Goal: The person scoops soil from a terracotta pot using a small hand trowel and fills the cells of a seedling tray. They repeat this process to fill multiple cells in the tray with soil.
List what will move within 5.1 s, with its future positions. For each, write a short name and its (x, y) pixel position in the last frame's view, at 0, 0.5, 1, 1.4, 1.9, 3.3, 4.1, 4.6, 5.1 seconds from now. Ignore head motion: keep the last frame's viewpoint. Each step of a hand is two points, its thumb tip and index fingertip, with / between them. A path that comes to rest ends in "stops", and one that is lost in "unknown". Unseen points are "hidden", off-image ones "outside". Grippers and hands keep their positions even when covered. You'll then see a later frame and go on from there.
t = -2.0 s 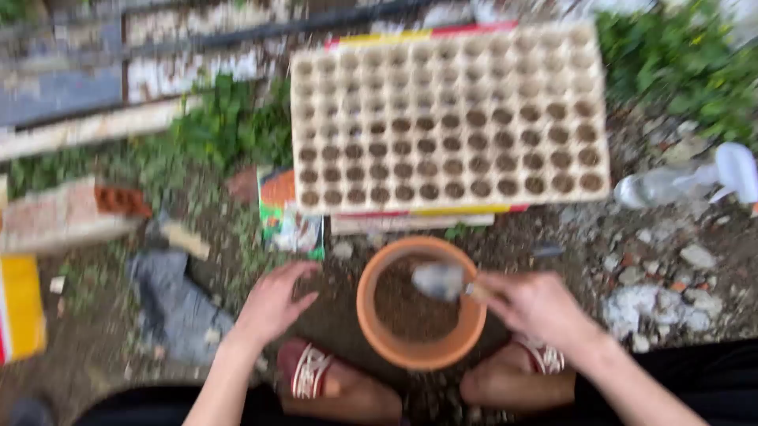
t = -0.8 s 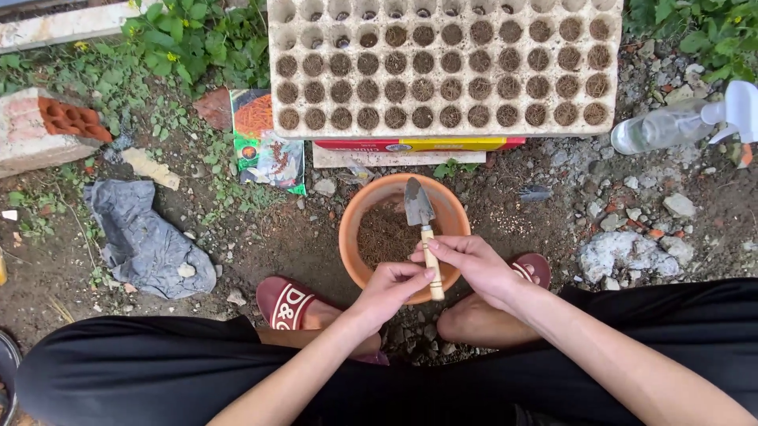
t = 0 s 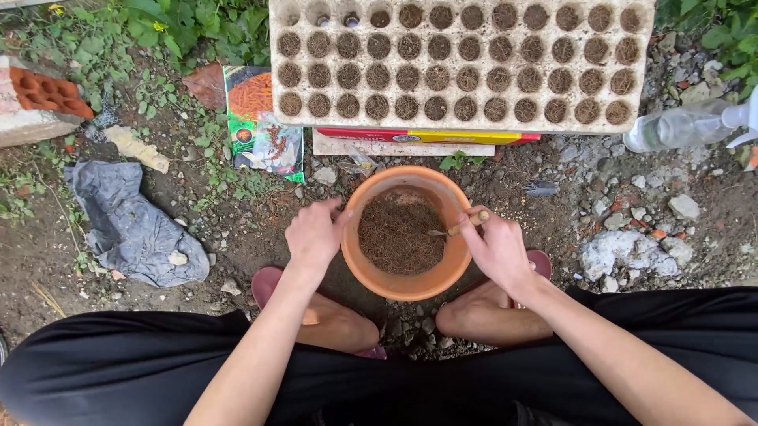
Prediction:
small hand trowel with wooden handle: (456, 228) (434, 224) (428, 219) (434, 210) (421, 202) (434, 214) (465, 141) (400, 1) outside
terracotta pot of soil: (406, 233) (410, 233) (414, 235) (413, 239) (423, 241) (414, 246) (408, 243) stops
left hand: (348, 215)/(339, 208) (354, 218)/(355, 219) (357, 224)/(356, 227) (355, 227)/(353, 232) (368, 232)/(365, 238) (349, 223)/(341, 222) (301, 173)/(297, 157) (296, 26)/outside (306, 43)/outside
right hand: (459, 218)/(459, 222) (440, 217)/(436, 217) (438, 220)/(434, 212) (443, 211)/(441, 208) (437, 207)/(427, 196) (480, 212)/(456, 205) (525, 149)/(501, 133) (444, 6)/outside outside

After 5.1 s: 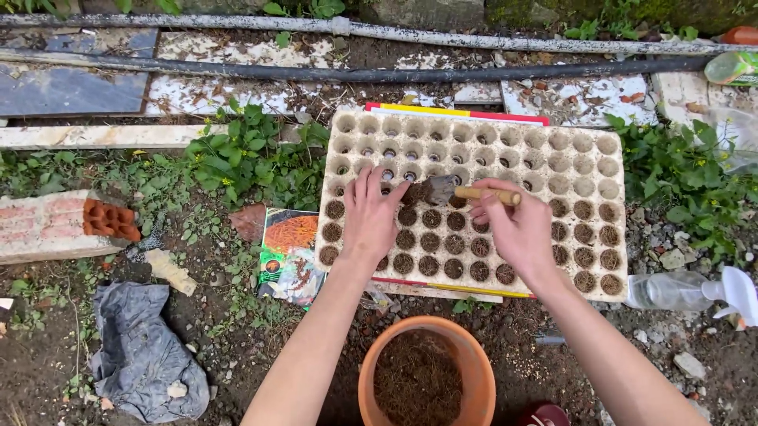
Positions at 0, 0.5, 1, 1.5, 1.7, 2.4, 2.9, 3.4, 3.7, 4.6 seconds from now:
small hand trowel with wooden handle: (459, 192) (459, 201) (454, 211) (443, 220) (442, 222) (474, 222) (476, 209) (456, 212) (459, 214) (448, 213)
left hand: (375, 215)/(406, 184) (373, 214)/(407, 191) (381, 215)/(414, 190) (423, 218)/(405, 194) (419, 219)/(403, 192) (425, 226)/(411, 186) (428, 229)/(422, 192) (344, 390)/(314, 415) outside (348, 419)/(345, 397)
right hand: (487, 196)/(475, 186) (479, 210)/(470, 197) (471, 240)/(459, 221) (440, 253)/(438, 231) (445, 255)/(440, 235) (498, 231)/(489, 222) (507, 216)/(494, 206) (491, 219)/(477, 209) (496, 216)/(478, 211) (473, 218)/(465, 207)

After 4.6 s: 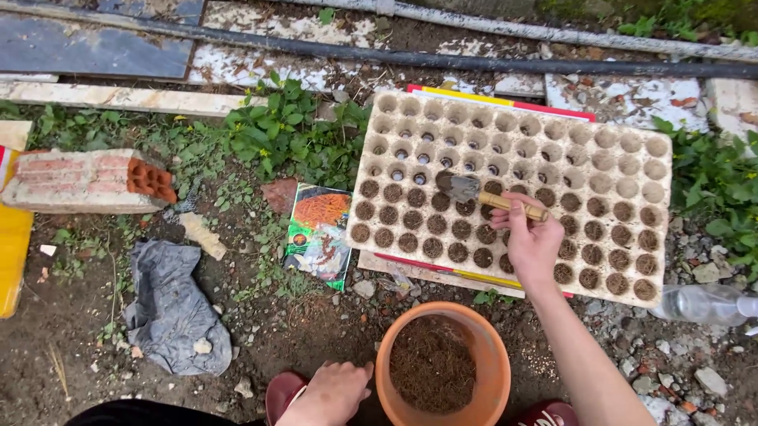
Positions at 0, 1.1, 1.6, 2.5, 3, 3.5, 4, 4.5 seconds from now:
small hand trowel with wooden handle: (486, 198) (493, 170) (489, 176) (516, 200) (561, 246) (484, 159) (475, 167) (479, 166)
left hand: (365, 394)/(362, 373) (377, 397)/(375, 379) (381, 397)/(369, 387) (417, 401)/(395, 399) (408, 366)/(407, 381) (399, 420)/(405, 403) (419, 414)/(411, 396) (398, 407)/(405, 393)
right hand: (511, 204)/(504, 193) (531, 153)/(514, 165) (522, 155)/(509, 170) (556, 231)/(548, 210) (515, 257)/(508, 254) (472, 168)/(476, 171) (459, 174)/(468, 174) (465, 172)/(471, 185)

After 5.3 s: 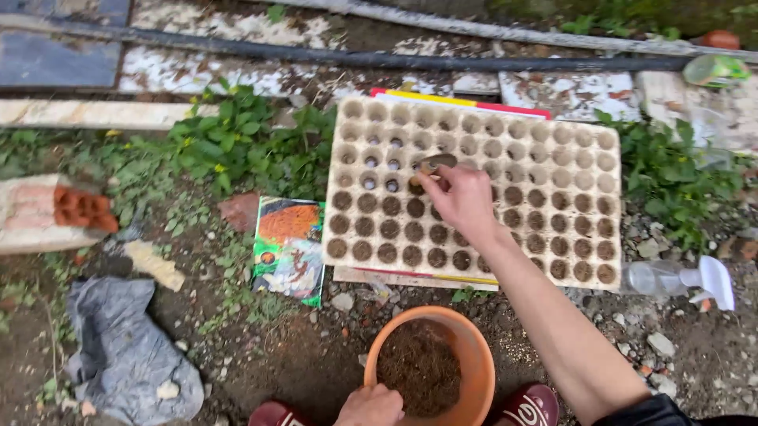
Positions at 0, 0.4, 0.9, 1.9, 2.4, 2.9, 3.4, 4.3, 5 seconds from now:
small hand trowel with wooden handle: (429, 169) (462, 173) (448, 175) (490, 170) (452, 172) (448, 172) (467, 182) (493, 385) (498, 373)
terracotta pot of soil: (429, 370) (429, 370) (429, 370) (429, 370) (429, 370) (429, 370) (429, 370) (429, 370) (451, 389)
left hand: (398, 416)/(389, 417) (410, 380)/(417, 364) (424, 402)/(423, 380) (418, 405)/(417, 389) (417, 407)/(414, 386) (416, 410)/(408, 397) (425, 414)/(433, 419) (380, 411)/(372, 347) (385, 404)/(401, 388)
right hand: (422, 176)/(438, 191) (447, 181)/(461, 197) (439, 182)/(442, 189) (474, 181)/(478, 194) (441, 179)/(443, 177) (432, 178)/(436, 176) (458, 191)/(458, 192) (496, 388)/(484, 381) (497, 383)/(495, 371)

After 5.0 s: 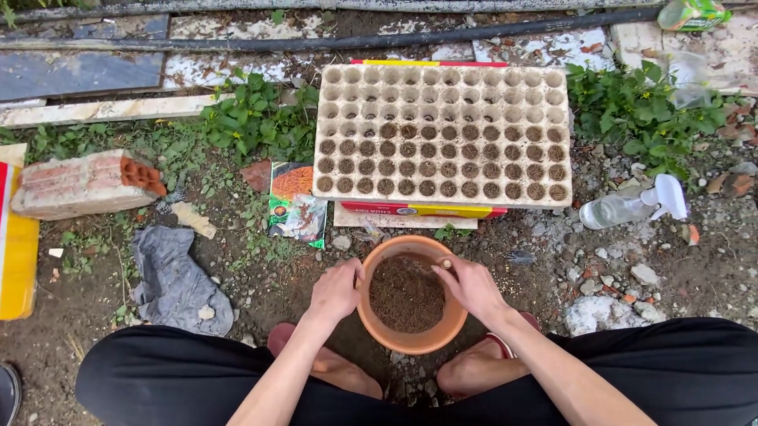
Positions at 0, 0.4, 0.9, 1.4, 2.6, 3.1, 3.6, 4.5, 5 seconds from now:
small hand trowel with wooden handle: (441, 266) (444, 266) (430, 267) (412, 267) (422, 289) (419, 274) (445, 268) (430, 267) (419, 271)
terracotta pot of soil: (411, 293) (413, 290) (412, 290) (417, 291) (433, 302) (434, 306) (429, 304) (425, 303) (432, 300)
left hand: (348, 292)/(362, 282) (366, 285)/(350, 272) (345, 286)/(334, 289) (361, 291)/(358, 298) (374, 300)/(371, 306) (377, 304)/(373, 311) (379, 295)/(372, 309) (382, 310)/(367, 318) (377, 311)/(373, 305)
right hand: (437, 272)/(440, 267) (435, 265)/(441, 264) (432, 276)/(428, 265) (412, 277)/(408, 266) (421, 296)/(413, 285) (424, 279)/(414, 279) (437, 260)/(450, 279) (426, 268)/(436, 278) (422, 267)/(421, 270)

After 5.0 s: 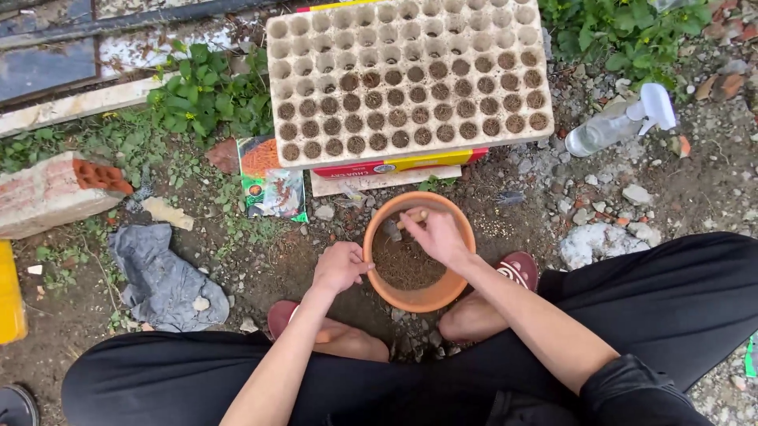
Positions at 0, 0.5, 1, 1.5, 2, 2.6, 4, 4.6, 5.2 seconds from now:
small hand trowel with wooden handle: (403, 224) (413, 222) (433, 220) (404, 222) (401, 223) (411, 215) (425, 217) (407, 222) (420, 217)
left hand: (369, 271)/(364, 266) (361, 271)/(357, 273) (364, 280)/(360, 280) (362, 281)/(358, 281) (358, 274)/(352, 275) (359, 275)/(353, 277) (372, 283)/(364, 285) stops
right hand: (405, 219)/(405, 223) (415, 224)/(417, 229) (431, 211)/(435, 227) (406, 211)/(403, 220) (403, 225)/(393, 219) (412, 218)/(407, 211) (418, 213)/(421, 226) (410, 214)/(408, 223) (418, 213)/(419, 220)

